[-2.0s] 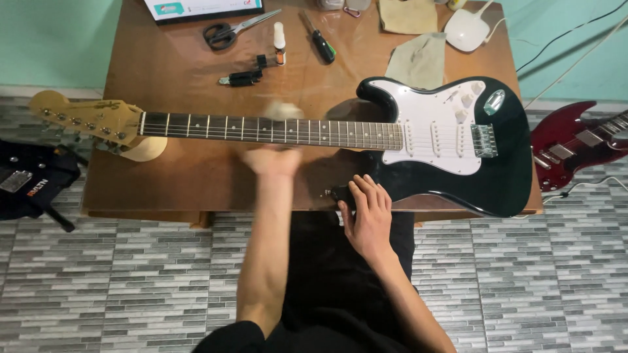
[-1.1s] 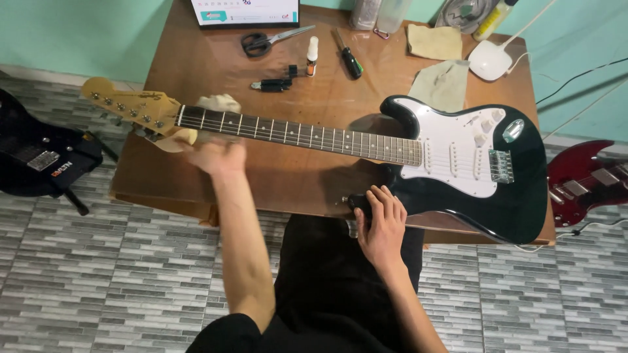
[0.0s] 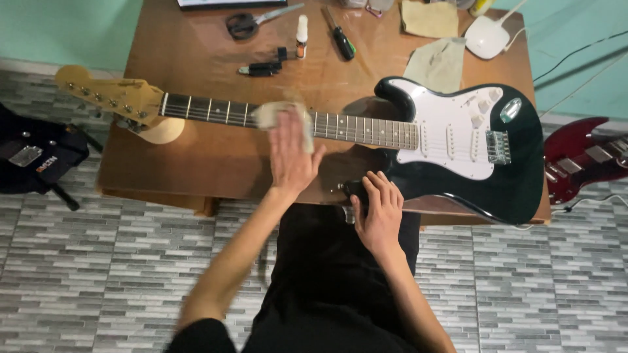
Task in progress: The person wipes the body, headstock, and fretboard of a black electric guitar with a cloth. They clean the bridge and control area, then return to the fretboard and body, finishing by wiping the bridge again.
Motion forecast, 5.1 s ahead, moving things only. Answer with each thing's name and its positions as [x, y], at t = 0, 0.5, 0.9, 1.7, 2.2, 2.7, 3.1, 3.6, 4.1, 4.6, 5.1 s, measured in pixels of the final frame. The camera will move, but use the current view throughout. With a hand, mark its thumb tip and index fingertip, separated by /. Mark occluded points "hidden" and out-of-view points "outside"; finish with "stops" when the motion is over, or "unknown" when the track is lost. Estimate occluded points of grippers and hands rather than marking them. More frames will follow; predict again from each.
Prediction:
small beige wiping cloth: [283, 120] [397, 130] [378, 126] [413, 107] [376, 71] [411, 99] [405, 109] [400, 114] [355, 176] [354, 174] [384, 155]
left hand: [327, 144]/[299, 113] [386, 151]/[408, 143] [383, 151]/[387, 123] [428, 139]/[419, 112] [387, 89]/[377, 74] [369, 168]/[375, 161] [327, 179]/[341, 170] [324, 179]/[343, 174] [318, 180]/[339, 176] [335, 194]/[333, 185] [334, 194]/[335, 189]
right hand: [352, 197]/[364, 179] [351, 197]/[365, 179] [351, 196]/[365, 179] [352, 196]/[366, 187] [381, 191]/[392, 168] [423, 106]/[426, 93] [409, 115]/[406, 111] [409, 121]/[409, 115] [366, 193]/[360, 189] [367, 185]/[363, 185] [398, 164]/[398, 164]

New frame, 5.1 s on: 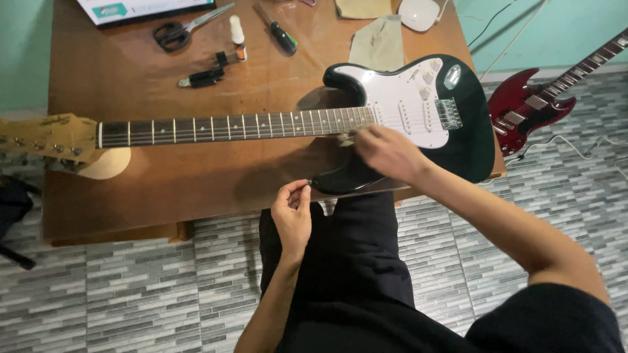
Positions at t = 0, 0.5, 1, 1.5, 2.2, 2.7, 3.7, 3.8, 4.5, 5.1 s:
small beige wiping cloth: [346, 139] [322, 142] [298, 176] [320, 162] [326, 170] [385, 152] [327, 170] [354, 156] [359, 138] [411, 141]
right hand: [362, 146]/[362, 146] [337, 155]/[338, 157] [311, 176]/[303, 175] [338, 178]/[337, 173] [330, 195]/[328, 192] [381, 183]/[385, 160] [318, 220]/[324, 180] [356, 192]/[359, 165] [352, 172]/[352, 146] [400, 160]/[407, 146]

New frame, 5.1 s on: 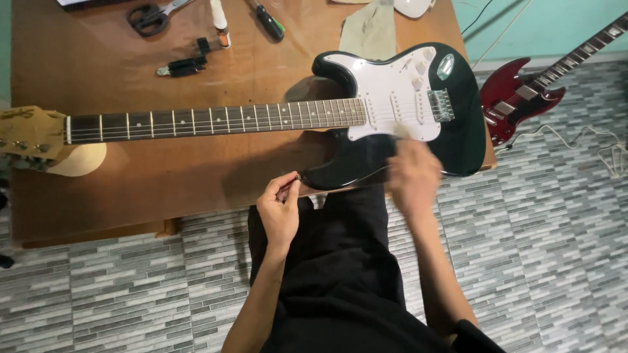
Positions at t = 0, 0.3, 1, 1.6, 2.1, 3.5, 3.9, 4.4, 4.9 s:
small beige wiping cloth: [403, 134] [332, 138] [374, 131] [384, 129] [437, 147] [306, 168] [377, 146] [440, 140] [443, 140]
right hand: [391, 154]/[399, 140] [313, 190]/[333, 147] [336, 159]/[364, 131] [350, 153]/[380, 134] [396, 169]/[433, 151] [297, 220]/[308, 176] [363, 182]/[378, 154] [410, 155]/[438, 143] [410, 144]/[443, 145]

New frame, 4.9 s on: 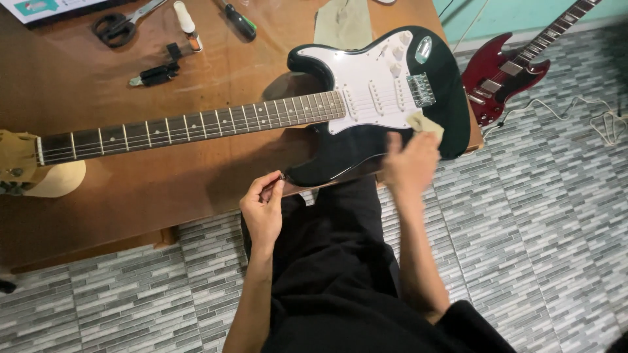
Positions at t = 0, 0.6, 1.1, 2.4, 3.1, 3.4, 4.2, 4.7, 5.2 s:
small beige wiping cloth: [424, 125] [362, 122] [386, 126] [299, 170] [336, 146] [470, 130] [381, 129] [424, 127] [451, 117]
right hand: [391, 133]/[424, 130] [319, 148]/[353, 122] [346, 149]/[380, 125] [304, 220]/[305, 178] [327, 193]/[344, 155] [450, 143]/[467, 137] [364, 164]/[369, 135] [381, 138]/[418, 131] [422, 133]/[443, 123]

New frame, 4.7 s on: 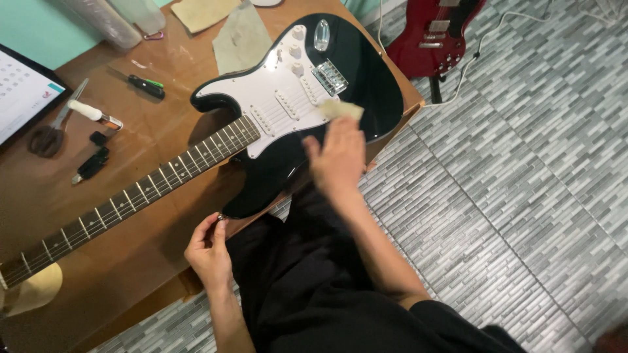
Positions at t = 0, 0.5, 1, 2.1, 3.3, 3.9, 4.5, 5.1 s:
small beige wiping cloth: [341, 112] [359, 92] [358, 83] [352, 56] [339, 55] [334, 48] [340, 61] [341, 74]
right hand: [304, 139]/[337, 118] [336, 120]/[358, 99] [325, 112]/[341, 96] [346, 84]/[353, 60] [337, 74]/[339, 76] [332, 41]/[331, 46] [342, 63]/[342, 66] [346, 75]/[342, 72]

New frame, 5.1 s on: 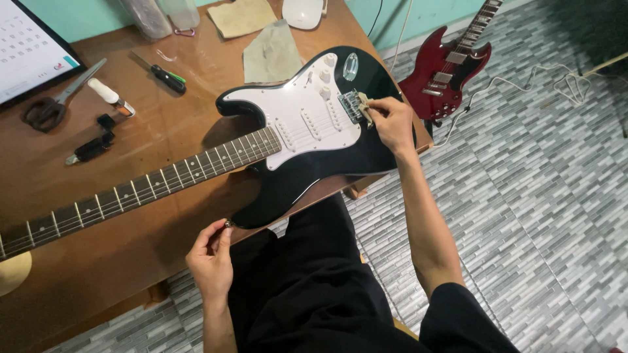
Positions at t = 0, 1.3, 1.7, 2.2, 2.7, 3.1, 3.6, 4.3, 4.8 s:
small beige wiping cloth: [364, 106] [354, 64] [351, 65] [351, 53] [349, 71] [346, 65] hidden hidden [350, 70]
right hand: [369, 108]/[366, 105] [361, 63]/[357, 62] [351, 66]/[356, 48] [356, 51]/[357, 54] [353, 71]/[354, 70] [356, 72]/[351, 71] [353, 74]/[351, 83] [352, 65]/[358, 76] [348, 64]/[351, 61]

